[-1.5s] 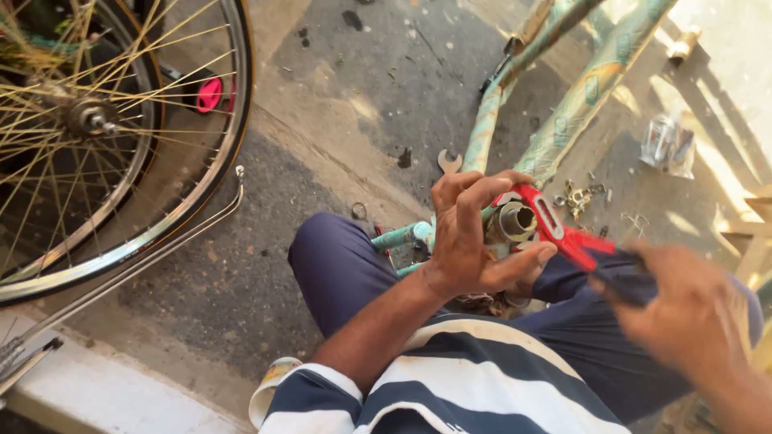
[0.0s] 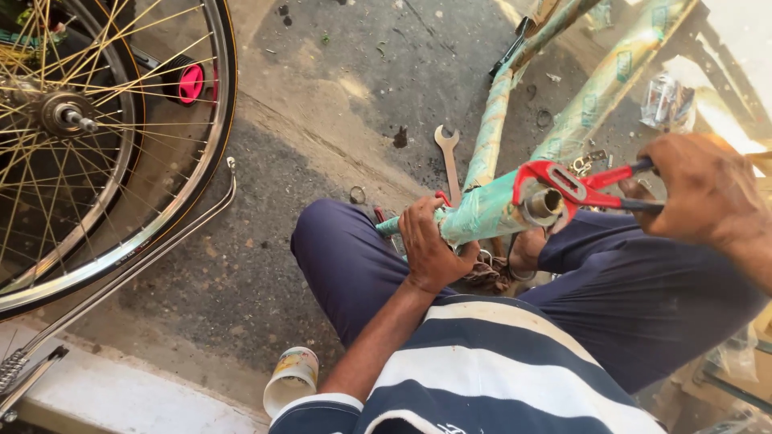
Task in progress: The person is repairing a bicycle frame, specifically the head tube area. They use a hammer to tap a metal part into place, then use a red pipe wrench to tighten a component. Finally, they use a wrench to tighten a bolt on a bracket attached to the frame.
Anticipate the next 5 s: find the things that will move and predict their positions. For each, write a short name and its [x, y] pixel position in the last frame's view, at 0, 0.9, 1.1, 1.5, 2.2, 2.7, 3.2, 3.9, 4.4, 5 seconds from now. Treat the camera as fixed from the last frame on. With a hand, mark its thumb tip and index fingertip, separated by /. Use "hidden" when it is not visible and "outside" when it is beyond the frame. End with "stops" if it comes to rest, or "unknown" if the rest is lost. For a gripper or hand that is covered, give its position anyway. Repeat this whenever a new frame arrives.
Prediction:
red pipe wrench pliers: [584, 192] [586, 182] [596, 188] [581, 207] [560, 182] [534, 186] [469, 193] [465, 207] [436, 223] [436, 223]
mint green wrapped bicycle frame: [591, 102] [588, 106] [584, 112] [595, 87] [592, 87] [591, 72] outside [548, 43] [664, 33] outside
left hand: [474, 235]/[438, 199] [477, 232]/[432, 197] [475, 233]/[429, 201] [473, 232]/[433, 201] [469, 234]/[427, 206] [476, 246]/[424, 205] [457, 239]/[418, 196] [436, 245]/[380, 213] [461, 240]/[369, 204] [508, 222]/[438, 212]
right hand: [629, 196]/[649, 163] [633, 175]/[651, 153] [650, 179]/[666, 169] [634, 247]/[665, 224] [633, 171]/[644, 154] [610, 206]/[606, 150] [475, 219]/[488, 198] [459, 217]/[464, 199] [556, 117]/[555, 58] [605, 129]/[612, 125]

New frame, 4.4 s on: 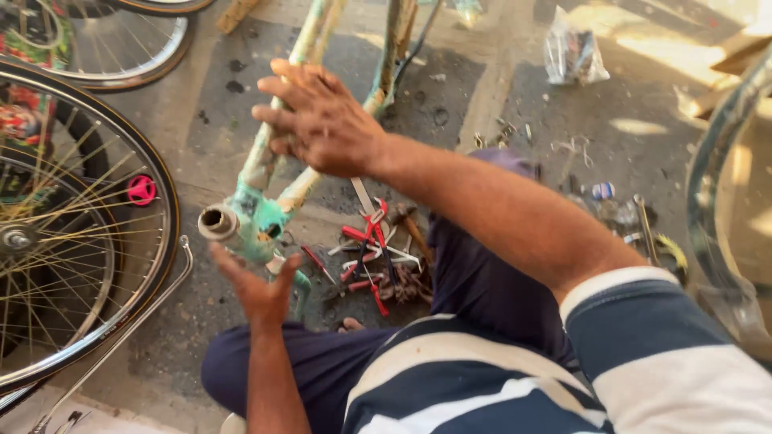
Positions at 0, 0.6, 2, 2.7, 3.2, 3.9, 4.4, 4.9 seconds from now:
mint green wrapped bicycle frame: [293, 78] [290, 37] [288, 12] [288, 12] [288, 12] [244, 68] [238, 73] [234, 74]
L-shaped metal bracket: hidden hidden [159, 116] [154, 122] [159, 245] [171, 241] [165, 246] [156, 240]
left hand: [293, 255]/[212, 243] [216, 244]/[184, 247] [202, 206]/[127, 176] [140, 140]/[146, 133] [99, 258]/[137, 255] [113, 256]/[155, 250] [172, 249]/[152, 235] [187, 234]/[162, 214]
right hand: [271, 153]/[252, 113] [492, 113]/[502, 105] [178, 106]/[160, 104] [168, 100]/[166, 83] [167, 98]/[163, 77] [204, 247]/[164, 206] [209, 246]/[163, 210] [196, 230]/[156, 202]

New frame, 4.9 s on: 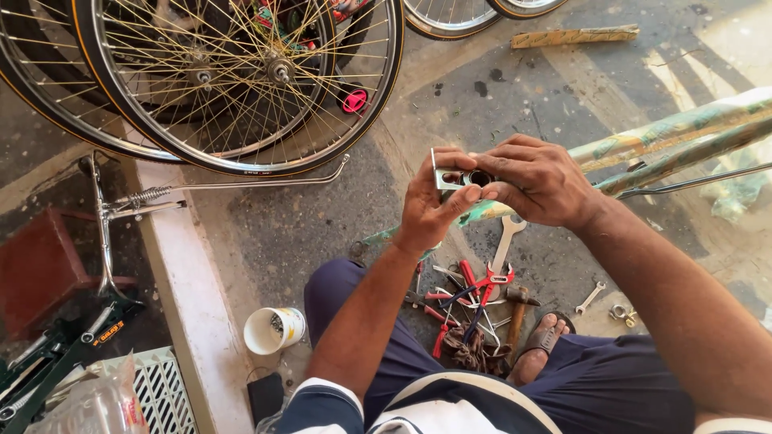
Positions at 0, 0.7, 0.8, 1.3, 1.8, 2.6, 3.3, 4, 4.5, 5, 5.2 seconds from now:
mint green wrapped bicycle frame: [651, 135] [648, 126] [648, 126] [650, 113] [615, 133] outside outside [641, 104] [655, 111] stops
L-shaped metal bracket: [450, 177] [452, 164] [454, 156] [459, 160] [460, 165] [472, 144] [491, 133] [486, 161] stops
large steel open-ended wrench: [503, 248] [503, 248] [503, 248] [503, 248] [503, 248] [503, 248] [513, 238] [533, 242] [538, 295] [571, 251] [571, 212]
left hand: [473, 191]/[469, 165] [487, 181]/[474, 160] [489, 178]/[474, 158] [457, 157]/[459, 145] [425, 118]/[445, 123] [426, 108]/[440, 113] [440, 103]/[450, 110] [454, 124]/[467, 122] [459, 120]/[473, 118] stops
right hand: [483, 194]/[475, 156] [516, 138]/[492, 115] [515, 141]/[497, 118] [481, 169]/[472, 132] [477, 174]/[471, 136] [533, 218]/[547, 213] [498, 249]/[520, 250] [540, 241]/[536, 245] [549, 303]/[536, 299] [565, 307]/[580, 261] [574, 265]/[588, 202]

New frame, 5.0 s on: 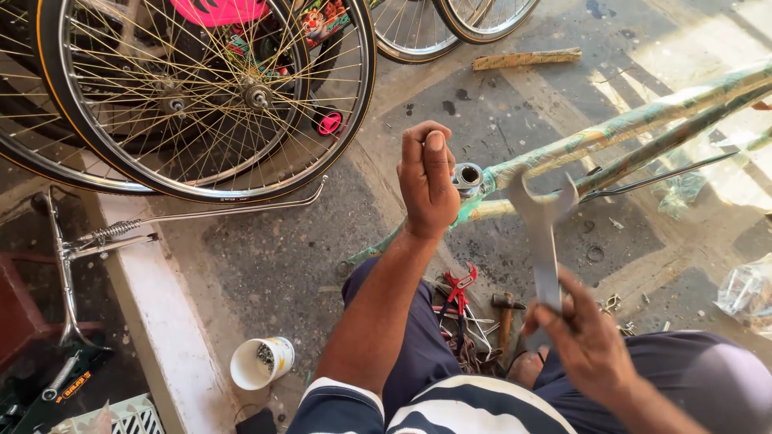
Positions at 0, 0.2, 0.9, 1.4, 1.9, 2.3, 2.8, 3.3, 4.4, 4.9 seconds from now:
L-shaped metal bracket: [461, 180] [461, 180] [459, 181] [455, 180] [454, 179] [447, 175] stops
large steel open-ended wrench: [545, 263] [544, 225] [541, 229] [517, 246] [509, 237] [501, 232] [490, 231] [509, 222] [506, 239] [520, 232]
left hand: [435, 139]/[446, 138] [435, 138]/[447, 136] [437, 137]/[448, 132] [436, 138]/[445, 131] [450, 163]/[443, 152] [446, 164]/[442, 151] [443, 165]/[437, 148] [442, 159]/[430, 136] [442, 134]/[433, 120] [450, 143]/[438, 126]
right hand: [545, 318]/[553, 272] [550, 276]/[556, 216] [544, 277]/[563, 219] [525, 287]/[536, 226] [518, 283]/[521, 225] [512, 274]/[521, 213] [508, 265]/[514, 207] [513, 267]/[519, 207] [518, 273]/[533, 215] [518, 271]/[536, 209]

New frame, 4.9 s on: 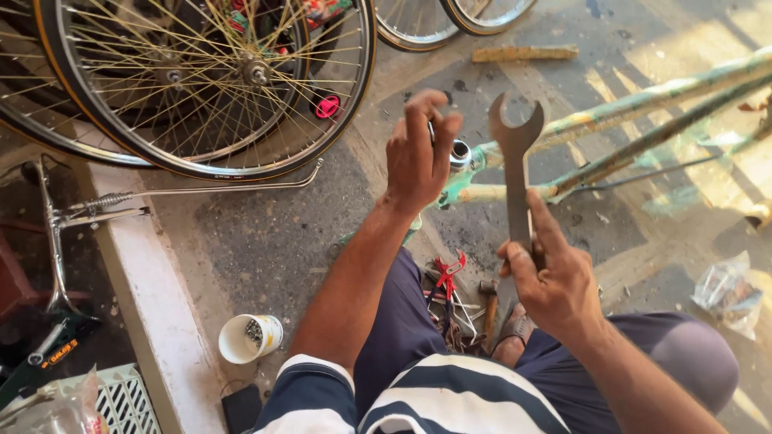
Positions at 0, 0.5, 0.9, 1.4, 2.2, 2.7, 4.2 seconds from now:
mint green wrapped bicycle frame: [615, 111] [599, 117] [604, 117] [614, 147] [601, 105] [604, 113] [613, 108]
L-shaped metal bracket: [449, 151] [442, 150] [435, 153] [449, 177] [453, 156] [457, 165] [446, 167]
large steel open-ended wrench: [519, 211] [506, 209] [482, 208] [622, 115] [585, 80] [556, 166] [535, 212]
left hand: [454, 119]/[442, 102] [434, 138]/[413, 104] [409, 142]/[403, 106] [434, 138]/[428, 143] [453, 134]/[441, 137] [454, 161]/[447, 163] [431, 166]/[433, 168]
right hand: [515, 250]/[535, 189] [493, 249]/[505, 190] [488, 246]/[497, 189] [582, 143]/[594, 138] [570, 107]/[578, 89] [556, 189]/[559, 165] [527, 239]/[545, 179]

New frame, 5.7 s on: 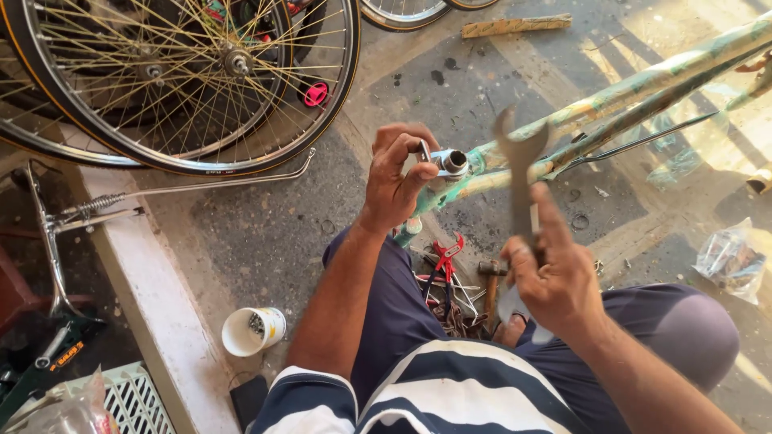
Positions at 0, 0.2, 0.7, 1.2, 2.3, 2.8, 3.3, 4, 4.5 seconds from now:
mint green wrapped bicycle frame: [597, 104] [597, 99] [590, 99] [597, 101] [597, 101] [583, 109] [486, 186] [455, 164] [467, 159]
L-shaped metal bracket: [437, 163] [436, 159] [435, 158] [434, 163] [424, 164] [421, 170] [398, 150] hidden hidden
large steel open-ended wrench: [522, 217] [512, 214] [510, 204] [499, 212] [499, 214] [507, 220] hidden hidden hidden
left hand: [437, 169]/[428, 161] [434, 168]/[428, 153] [431, 169]/[423, 156] [429, 171]/[423, 158] [453, 176]/[419, 162] [446, 177]/[420, 161] [430, 162]/[417, 138] [389, 152]/[394, 144] [407, 148]/[403, 138]
right hand: [513, 249]/[537, 188] [503, 251]/[525, 190] [493, 246]/[510, 182] [491, 249]/[498, 190] [508, 237]/[520, 176] [515, 245]/[526, 184] unknown

